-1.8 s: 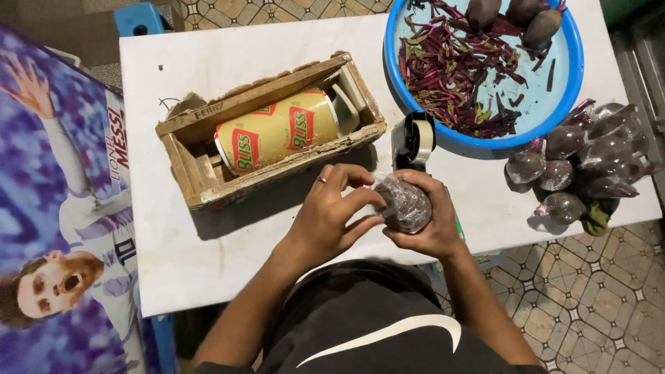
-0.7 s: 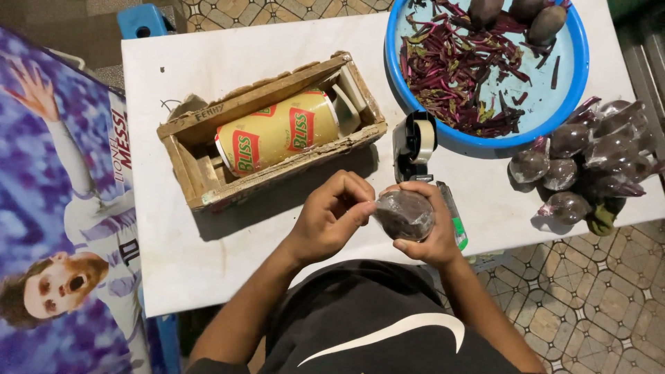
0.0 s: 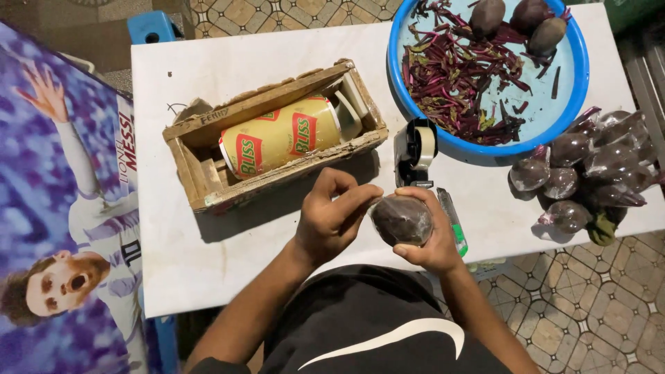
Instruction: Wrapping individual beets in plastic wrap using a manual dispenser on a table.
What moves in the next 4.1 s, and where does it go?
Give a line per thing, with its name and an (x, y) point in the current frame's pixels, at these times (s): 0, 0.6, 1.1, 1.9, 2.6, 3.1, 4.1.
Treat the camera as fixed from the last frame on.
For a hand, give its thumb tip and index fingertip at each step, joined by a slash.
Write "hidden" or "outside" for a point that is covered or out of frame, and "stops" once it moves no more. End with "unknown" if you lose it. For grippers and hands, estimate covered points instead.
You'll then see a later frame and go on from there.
plastic-wrapped beet: (402, 220) (395, 221) (391, 212) (379, 221) (373, 241) (378, 250) (382, 205)
left hand: (370, 196)/(379, 192) (368, 211)/(372, 210) (367, 189)/(374, 182) (360, 199)/(369, 197) (364, 212)/(371, 214) (373, 227)/(379, 222) (371, 211)/(370, 211)
right hand: (393, 251)/(404, 189) (385, 248)/(390, 193) (364, 228)/(405, 187) (374, 252)/(396, 191) (409, 226)/(347, 226) (387, 212)/(368, 198) (355, 227)/(409, 188)

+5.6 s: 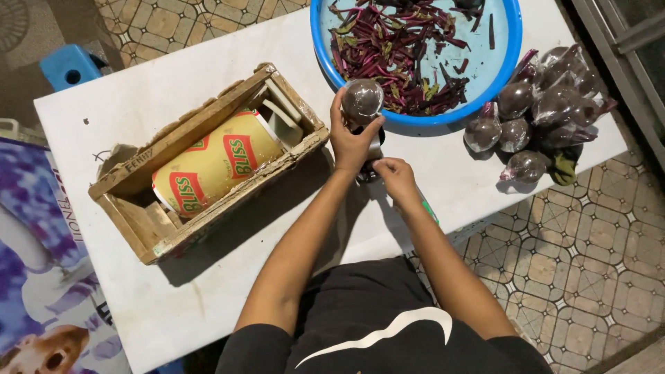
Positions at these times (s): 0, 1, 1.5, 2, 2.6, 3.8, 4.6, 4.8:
plastic-wrapped beet: (363, 101) (356, 96) (355, 98) (360, 118) (341, 150) (325, 178) (329, 194) (325, 192)
left hand: (382, 118)/(338, 86) (377, 107)/(333, 89) (372, 107)/(329, 90) (375, 143)/(335, 101) (368, 168)/(321, 116) (329, 193)/(304, 152) (336, 211)/(308, 167) (324, 197)/(310, 164)
right hand: (376, 166)/(375, 168) (381, 183)/(374, 185) (380, 183)/(375, 188) (376, 201)/(369, 195) (367, 177)/(371, 133) (347, 202)/(365, 179) (354, 206)/(375, 189) (353, 192)/(363, 191)

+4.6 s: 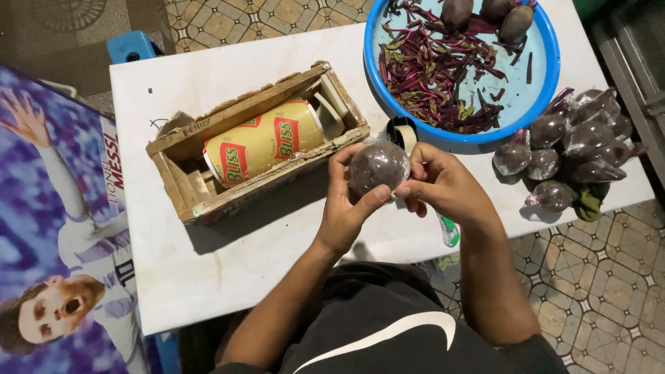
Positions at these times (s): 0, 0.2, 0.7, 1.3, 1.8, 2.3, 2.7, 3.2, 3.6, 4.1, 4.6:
plastic-wrapped beet: (378, 170) (373, 169) (372, 171) (396, 185) (442, 186) (537, 191) (583, 188) (640, 153) (616, 143) (620, 148) (620, 148)
left hand: (380, 189)/(358, 149) (371, 175)/(357, 148) (366, 170)/(358, 159) (412, 214)/(395, 182) (458, 210)/(474, 196) (544, 215)/(561, 176) (600, 210)/(600, 170) (634, 176)/(646, 136) (629, 181)/(633, 151) (574, 91)/(577, 87) (463, 29)/(456, 17)
right hand: (395, 190)/(416, 178) (396, 177)/(405, 178) (391, 187)/(401, 176) (419, 201)/(399, 166) (463, 202)/(448, 165) (548, 208)/(538, 174) (587, 197)/(583, 184) (643, 154)/(644, 155) (610, 153)/(626, 149) (573, 80)/(572, 76) (467, 23)/(477, 10)

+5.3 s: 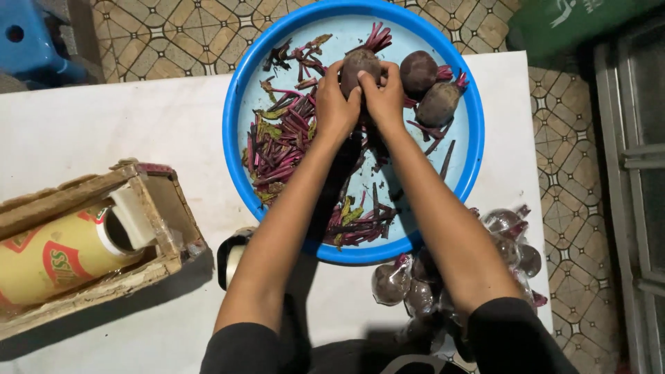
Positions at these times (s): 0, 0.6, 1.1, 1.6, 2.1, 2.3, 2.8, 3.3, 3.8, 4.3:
beet with purple stem stubs: (361, 70) (263, 224) (159, 331) (145, 324) (148, 321) (146, 329) stops
yellow Bliss plastic wrap roll: (57, 260) (57, 260) (57, 260) (57, 260) (57, 260) (57, 260) (50, 256) (42, 264) (59, 254) (57, 255)
left hand: (355, 86)/(341, 60) (260, 238)/(237, 215) (156, 347)/(158, 330) (154, 346)/(152, 325) (137, 344)/(142, 320) (108, 352)/(115, 329) outside/(67, 353) (37, 328)/(22, 323) (103, 269)/(93, 261) (105, 262)/(96, 261)
right hand: (362, 71)/(371, 65) (261, 245)/(268, 203) (148, 366)/(143, 321) (142, 338)/(135, 310) (156, 328)/(157, 304) (123, 315)/(123, 308) (97, 242)/(107, 208) (113, 223)/(125, 200) (100, 231)/(113, 207) (100, 232)/(109, 210)

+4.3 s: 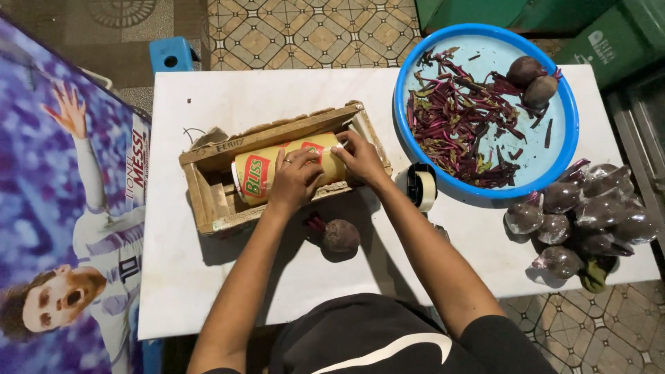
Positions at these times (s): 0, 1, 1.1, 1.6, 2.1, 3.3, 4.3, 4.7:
beet with purple stem stubs: (340, 238) (340, 238) (340, 238) (340, 238) (340, 238) (334, 237) (301, 204) (309, 182)
left hand: (323, 176)/(321, 173) (319, 176)/(322, 161) (306, 171)/(307, 162) (259, 164)/(258, 162) (255, 157)/(258, 159) (335, 143)/(327, 150) (329, 127)/(324, 131) (328, 134)/(321, 140)
right hand: (332, 149)/(335, 137) (335, 174)/(325, 169) (331, 174)/(324, 170) (333, 174)/(327, 170) (343, 144)/(340, 140) (334, 259)/(333, 218) (308, 201)/(308, 202) (317, 170)/(312, 180)

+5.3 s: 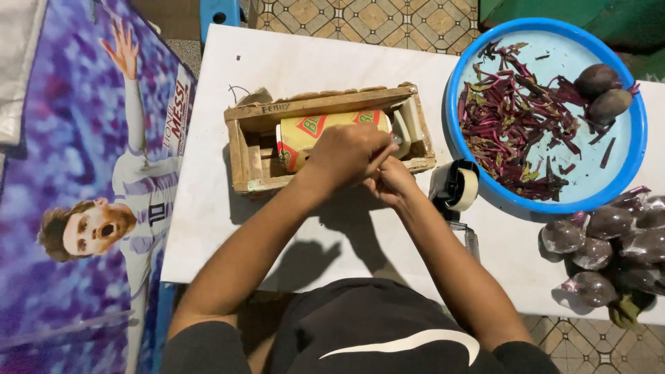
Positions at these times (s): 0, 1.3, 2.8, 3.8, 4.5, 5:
beet with purple stem stubs: hidden (345, 159) (345, 151) (349, 165) (353, 166) (355, 176)
left hand: (391, 150)/(384, 147) (358, 229)/(356, 216) (350, 160)/(335, 141) (367, 182)/(355, 160) (355, 191)/(337, 166) (339, 159)/(348, 177)
right hand: (369, 148)/(360, 151) (365, 141)/(355, 144) (379, 184)/(372, 177) (374, 146)/(355, 165) (348, 168)/(352, 152) (349, 194)/(362, 153)

